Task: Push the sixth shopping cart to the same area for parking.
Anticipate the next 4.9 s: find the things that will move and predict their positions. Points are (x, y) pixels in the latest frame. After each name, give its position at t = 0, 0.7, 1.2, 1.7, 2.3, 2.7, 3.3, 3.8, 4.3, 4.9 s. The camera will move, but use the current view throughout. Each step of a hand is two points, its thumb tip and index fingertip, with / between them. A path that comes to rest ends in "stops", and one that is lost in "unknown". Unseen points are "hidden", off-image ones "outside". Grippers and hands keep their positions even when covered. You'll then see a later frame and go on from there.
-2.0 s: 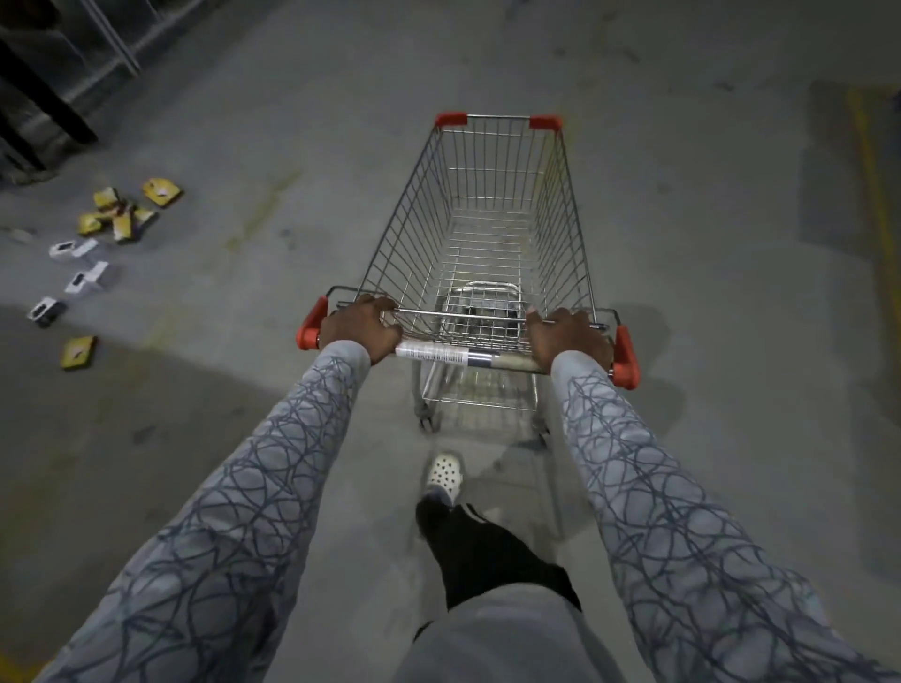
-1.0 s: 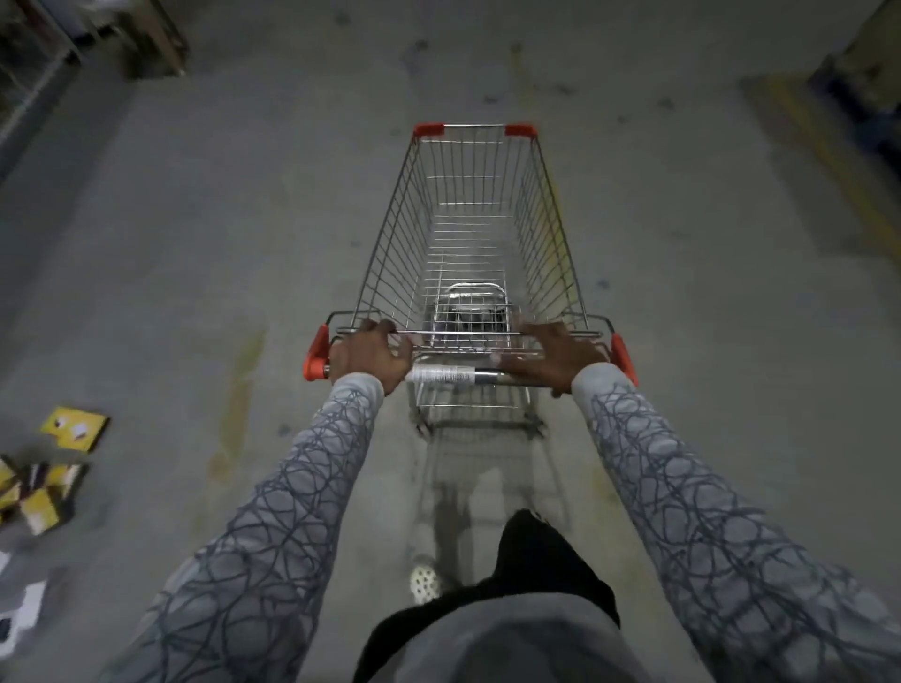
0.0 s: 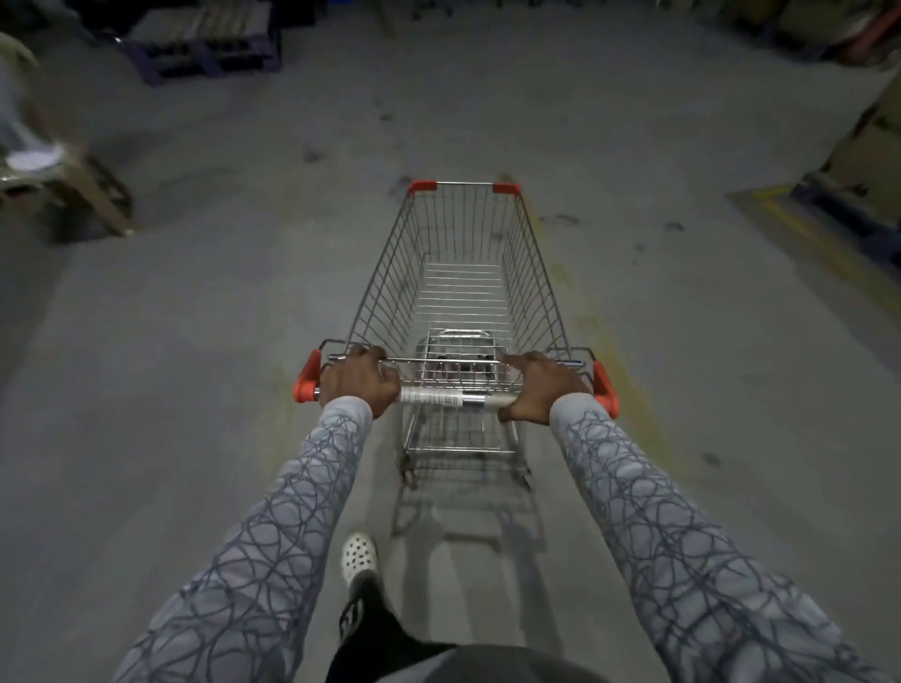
wire shopping cart with red corners: (460, 303) (380, 118) (354, 54) (335, 18) outside outside outside outside outside outside
left hand: (388, 367)/(382, 363) (333, 161)/(334, 160) (313, 89)/(319, 90) (303, 48)/(307, 50) (300, 9)/(304, 11) outside outside outside outside outside
right hand: (494, 418)/(496, 356) (389, 179)/(402, 155) (354, 98)/(368, 84) (334, 51)/(347, 42) (327, 4)/outside outside outside outside outside outside

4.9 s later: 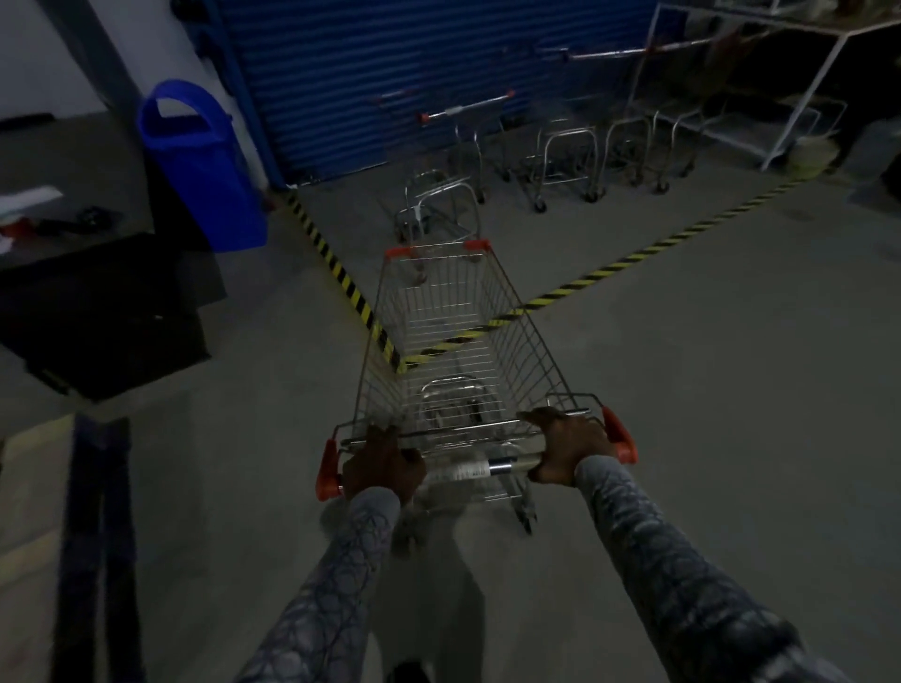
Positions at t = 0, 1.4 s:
wire shopping cart with red corners: (453, 366) (367, 138)
left hand: (412, 451)/(398, 429) (359, 175)/(351, 179)
right hand: (527, 478)/(519, 414) (415, 167)/(406, 154)

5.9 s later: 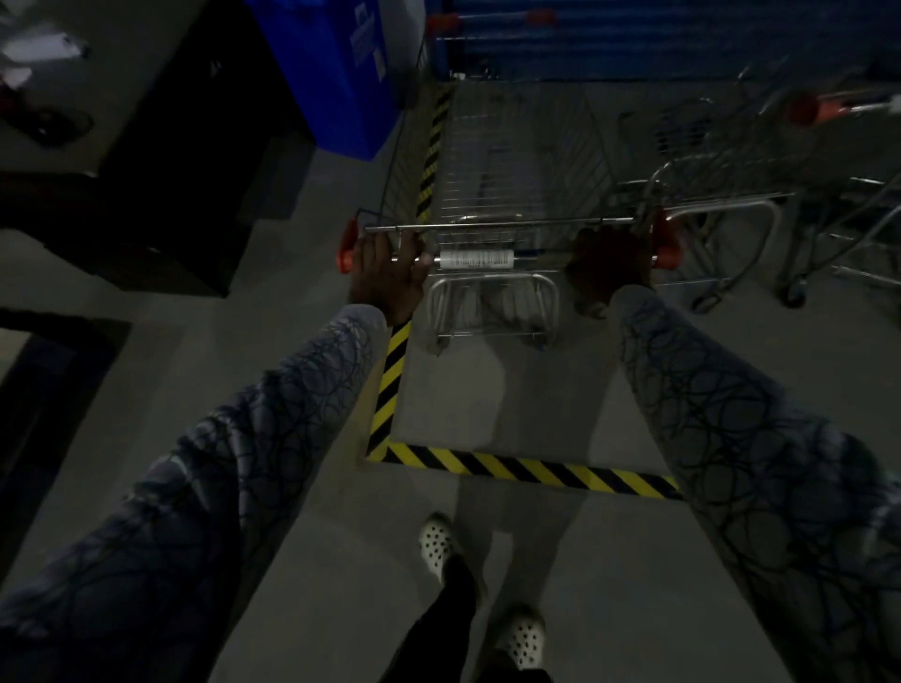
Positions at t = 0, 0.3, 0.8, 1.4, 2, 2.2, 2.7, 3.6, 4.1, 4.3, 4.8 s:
wire shopping cart with red corners: (496, 169) (487, 184) (464, 213) (455, 233) (448, 247) (448, 249) (447, 250) (449, 256) stops
left hand: (409, 264)/(404, 249) (393, 309)/(372, 290) (346, 358)/(330, 329) (316, 403)/(300, 376) (297, 439)/(284, 402) (295, 436)/(280, 406) (302, 437)/(275, 406) (276, 437)/(248, 406) (276, 449)/(249, 413) (277, 454)/(253, 416) (273, 462)/(247, 427)
right hand: (572, 269)/(584, 258) (566, 319)/(571, 296) (528, 357)/(543, 346) (507, 405)/(525, 388) (487, 450)/(509, 431) (485, 453)/(508, 436) (479, 458)/(502, 436) (446, 475)/(474, 466) (452, 482)/(472, 463) (439, 503)/(472, 471) (440, 509)/(475, 476)

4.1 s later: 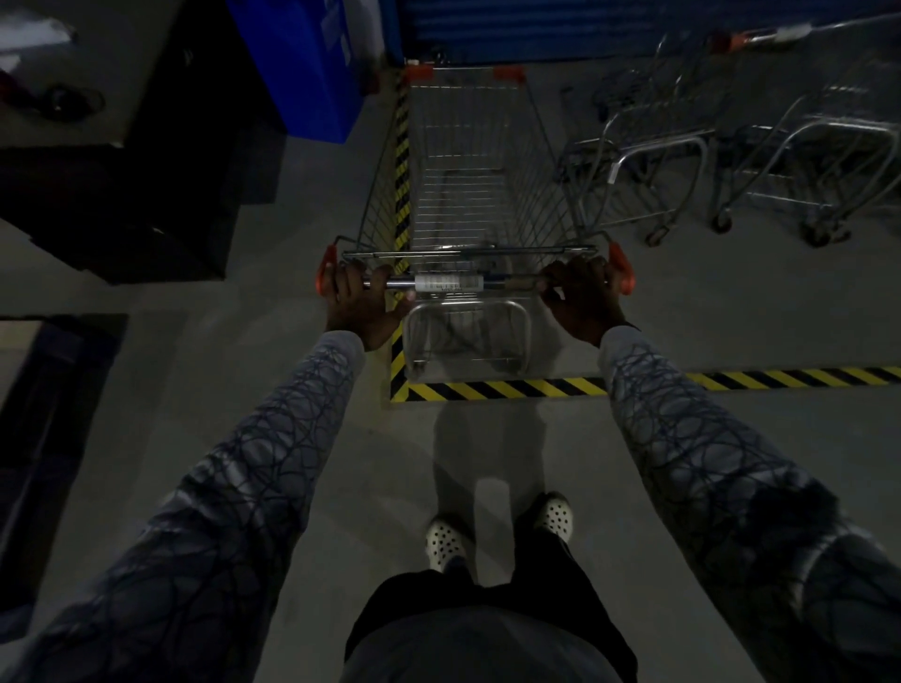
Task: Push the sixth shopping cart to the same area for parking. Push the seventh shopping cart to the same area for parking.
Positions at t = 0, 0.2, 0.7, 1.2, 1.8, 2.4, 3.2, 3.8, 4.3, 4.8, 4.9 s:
wire shopping cart with red corners: (465, 193) (465, 192) (464, 195) (462, 195) (464, 195) (444, 208) stops
wire shopping cart with red corners: (664, 99) (664, 99) (664, 99) (664, 99) (664, 99) (664, 99) (664, 99) (664, 99) outside outside outside
left hand: (407, 291)/(378, 271) (408, 294)/(381, 273) (410, 296)/(380, 279) (415, 293)/(388, 259) (431, 287)/(408, 250) (558, 219)/(532, 181) (686, 95)/(680, 62) (788, 19)/(791, 21) (824, 7)/(806, 11) (773, 77)/(755, 67) (775, 86)/(763, 77)
right hand: (544, 286)/(550, 283) (547, 286)/(552, 285) (546, 292)/(555, 289) (542, 287)/(551, 285) (551, 276)/(563, 270) (679, 222)/(691, 213) (829, 80)/(840, 76) (856, 27)/(847, 46) outside (854, 27)/(844, 46) (863, 38)/(851, 65)

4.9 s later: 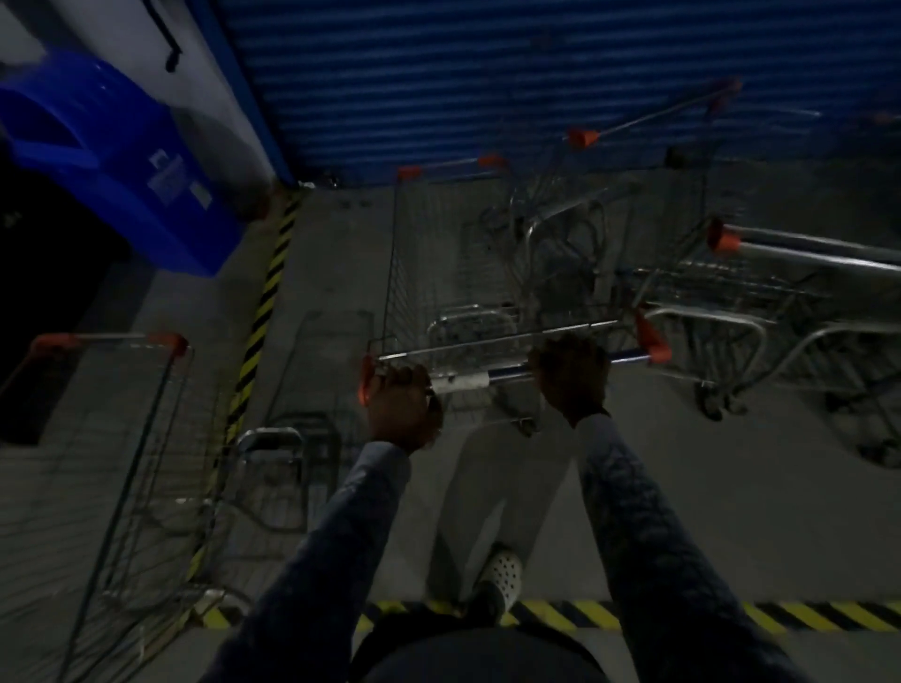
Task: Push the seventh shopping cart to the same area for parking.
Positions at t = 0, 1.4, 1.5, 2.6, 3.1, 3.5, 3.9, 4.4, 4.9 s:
wire shopping cart with red corners: (472, 289) (427, 372) (427, 360) hidden hidden hidden (415, 261) (395, 305) (398, 339)
left hand: (430, 408)/(419, 391) (241, 619)/(244, 632) (256, 589)/(254, 580) unknown
right hand: (536, 355)/(545, 372) (396, 574)/(414, 615) (400, 545)/(413, 586) unknown

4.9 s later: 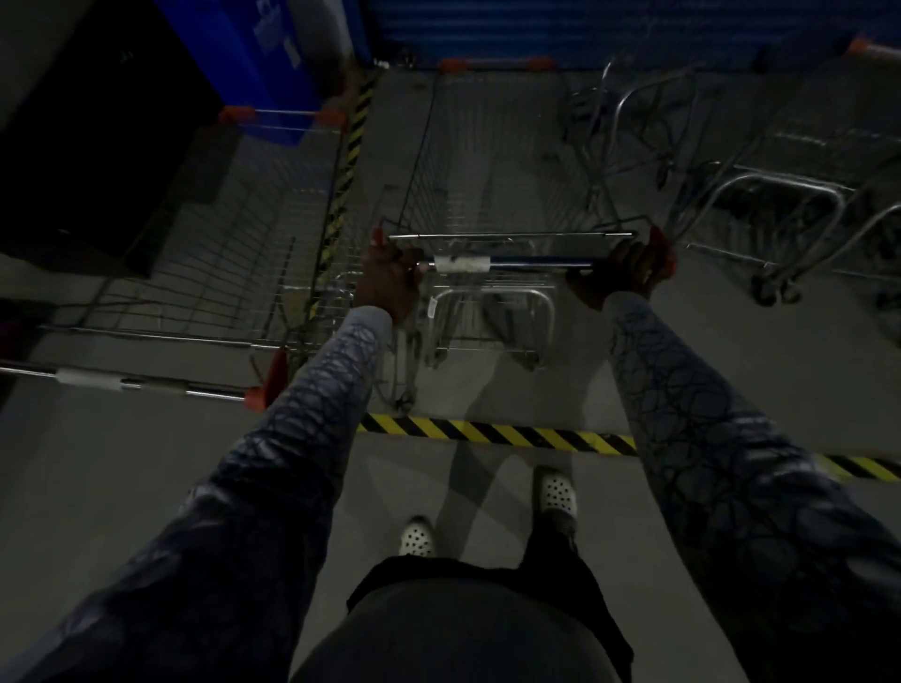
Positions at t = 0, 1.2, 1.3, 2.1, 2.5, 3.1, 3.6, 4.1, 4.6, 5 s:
wire shopping cart with red corners: (504, 176) (463, 257) (459, 259) (454, 281) (454, 282) (456, 284) (457, 285) (468, 286) (479, 291) (482, 285)
left hand: (416, 276)/(417, 271) (379, 365)/(374, 334) (378, 374)/(372, 341) (346, 401)/(347, 373) (339, 424)/(351, 379) (330, 418)/(347, 377) (332, 418)/(348, 378) (339, 449)/(363, 387) (351, 444)/(367, 386) (363, 405)/(364, 365)
right hand: (567, 271)/(627, 246) (529, 365)/(583, 337) (530, 371)/(582, 342) (523, 394)/(569, 378) (529, 399)/(566, 388) (533, 409)/(562, 397) (535, 408)/(568, 395) (552, 418)/(583, 406) (563, 422)/(591, 411) (558, 412)/(589, 404)

